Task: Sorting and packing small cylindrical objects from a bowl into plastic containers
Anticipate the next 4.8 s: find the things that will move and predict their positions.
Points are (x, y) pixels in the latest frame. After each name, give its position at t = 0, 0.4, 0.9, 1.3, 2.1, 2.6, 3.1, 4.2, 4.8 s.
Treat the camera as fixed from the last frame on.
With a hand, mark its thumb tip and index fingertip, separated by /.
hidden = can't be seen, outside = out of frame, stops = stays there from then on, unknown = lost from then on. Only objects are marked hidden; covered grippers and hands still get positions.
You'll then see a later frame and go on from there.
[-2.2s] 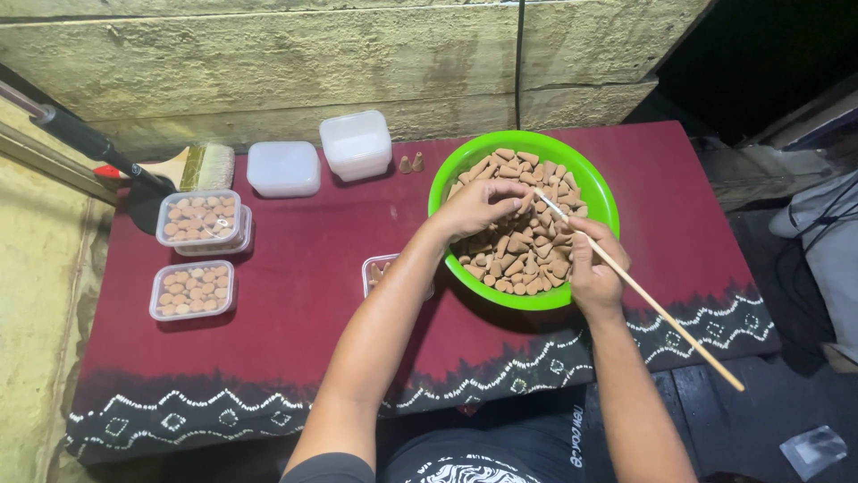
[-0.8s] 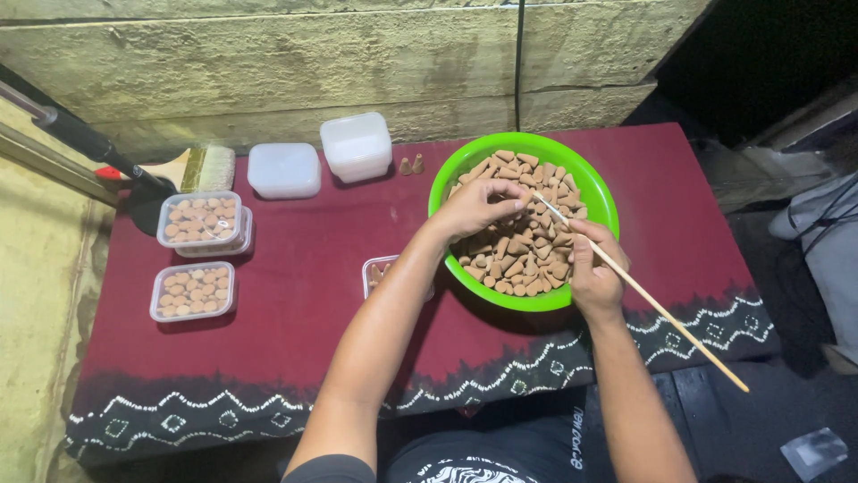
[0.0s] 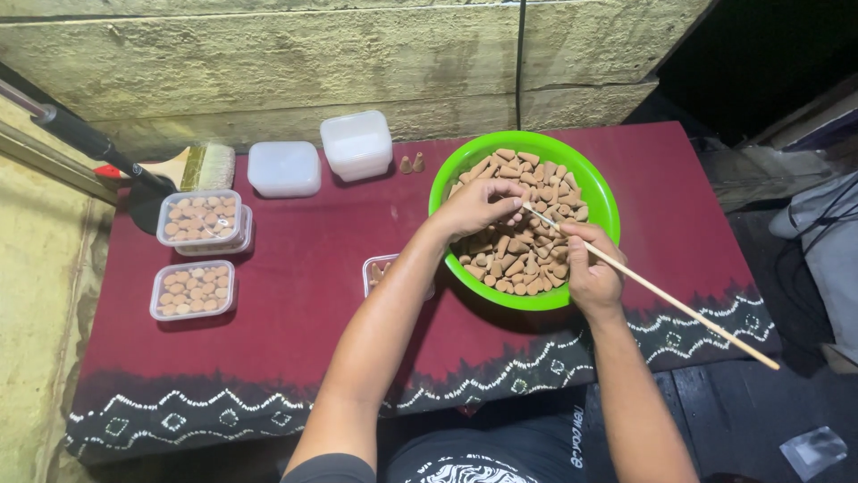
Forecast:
left hand: (517, 196)/(527, 192) (519, 203)/(527, 198) (524, 204)/(528, 198) (526, 208)/(527, 192) (527, 213)/(528, 197) (523, 207)/(529, 195) (521, 206)/(528, 195) stops

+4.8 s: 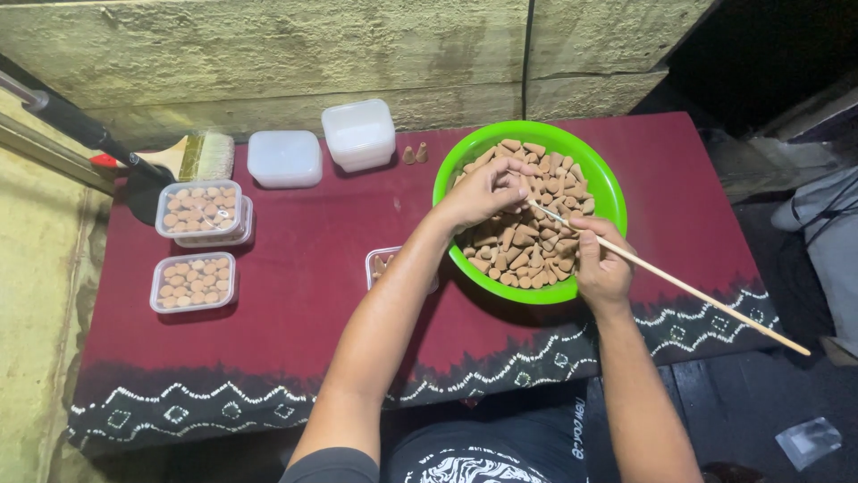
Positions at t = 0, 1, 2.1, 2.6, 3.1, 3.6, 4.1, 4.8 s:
long thin wooden paintbrush: (666, 276) (648, 286) (652, 280) (665, 272) (676, 263) (683, 270) (669, 266) (666, 264)
small brown incense cone: (524, 192) (517, 197) (531, 193) (532, 196) (449, 184) (402, 252) (406, 263) (409, 262)
left hand: (524, 190)/(530, 171) (525, 184)/(519, 185) (527, 193)/(524, 183) (525, 197)/(524, 184) (451, 189)/(455, 165) (390, 253)/(396, 245) (387, 259)/(396, 263) (399, 275)/(401, 271)
right hand: (583, 228)/(566, 223) (569, 241)/(556, 238) (585, 225)/(573, 216) (593, 220)/(578, 209) (596, 218)/(586, 208) (597, 225)/(589, 215) stops

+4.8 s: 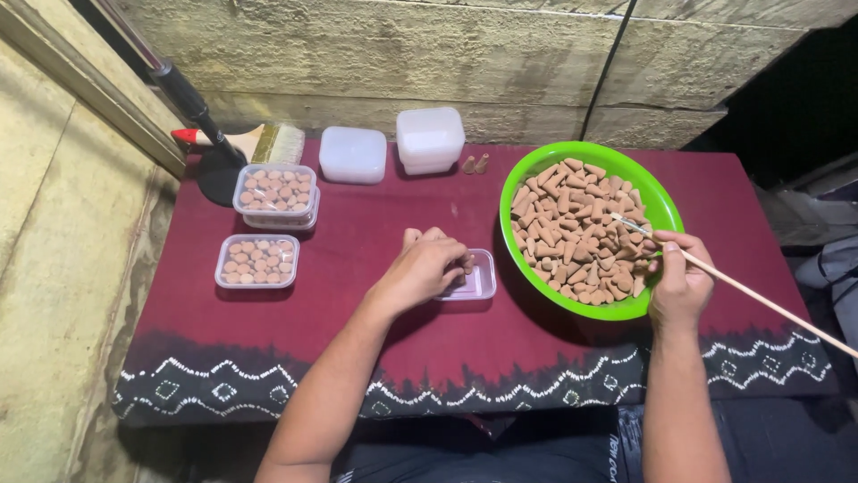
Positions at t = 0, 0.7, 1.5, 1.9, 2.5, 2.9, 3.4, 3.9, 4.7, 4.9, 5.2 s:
long thin wooden paintbrush: (740, 287) (740, 288) (742, 288) (742, 289) (743, 290) (752, 297) (755, 288) (680, 251) (702, 263) (717, 271) (728, 279)
left hand: (462, 274)/(466, 271) (459, 275)/(465, 274) (461, 276)/(453, 267) (471, 267)/(452, 265) (473, 265)/(453, 264) (488, 257)/(496, 251) (628, 270)/(609, 236) (660, 276)/(660, 242) (616, 198)/(598, 185) (642, 238)/(615, 219) (619, 243)/(607, 246)
right hand: (669, 243)/(659, 237) (667, 245)/(657, 237) (667, 245)/(656, 238) (667, 245)/(655, 238) (668, 244)/(657, 238) (671, 244)/(659, 234) (687, 240)/(673, 231) (677, 220)/(678, 206) (684, 233)/(682, 216) (680, 231)/(685, 219) (679, 226)/(684, 218)

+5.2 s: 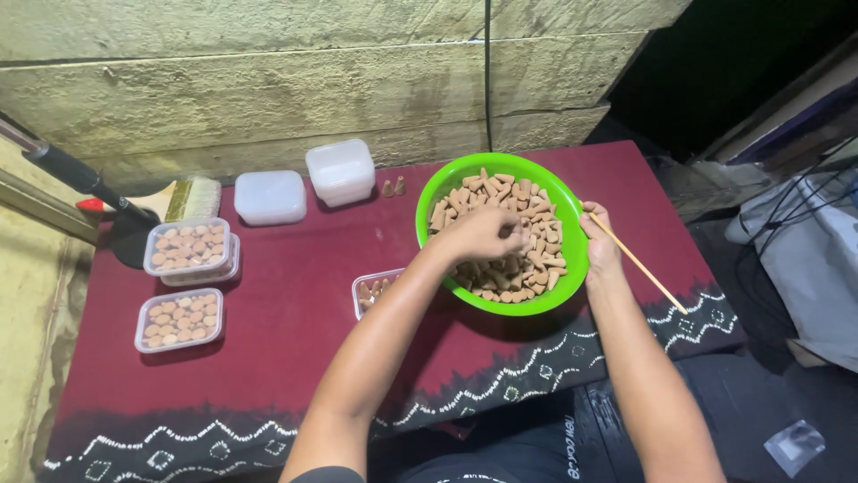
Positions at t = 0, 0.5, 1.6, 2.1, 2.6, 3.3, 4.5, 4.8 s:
left hand: (520, 241)/(513, 245) (535, 257)/(536, 244) (532, 287)/(535, 248) (517, 265)/(526, 254) (513, 208)/(523, 189) (551, 286)/(551, 273) (486, 207)/(485, 203) (492, 210)/(488, 210)

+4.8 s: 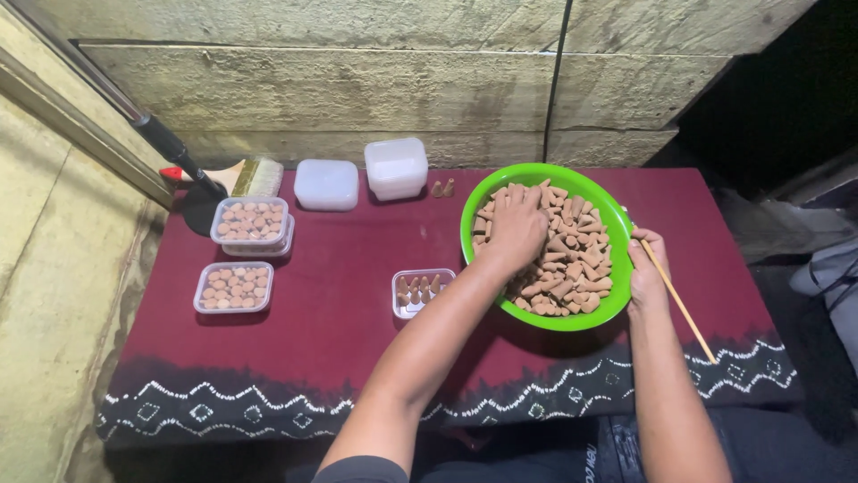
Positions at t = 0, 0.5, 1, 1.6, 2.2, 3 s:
long thin wooden paintbrush: (668, 283) (669, 285) (666, 282) (642, 276) (660, 305) (652, 299)
left hand: (542, 223)/(537, 222) (563, 230)/(553, 222) (540, 207)/(541, 195) (527, 218)/(526, 206) (525, 217)/(530, 205) (530, 222)/(538, 212)
right hand: (635, 242)/(639, 235) (634, 242)/(638, 236) (633, 243)/(636, 231) (648, 244)/(644, 226) (599, 258)/(592, 249) (585, 253)/(580, 247)

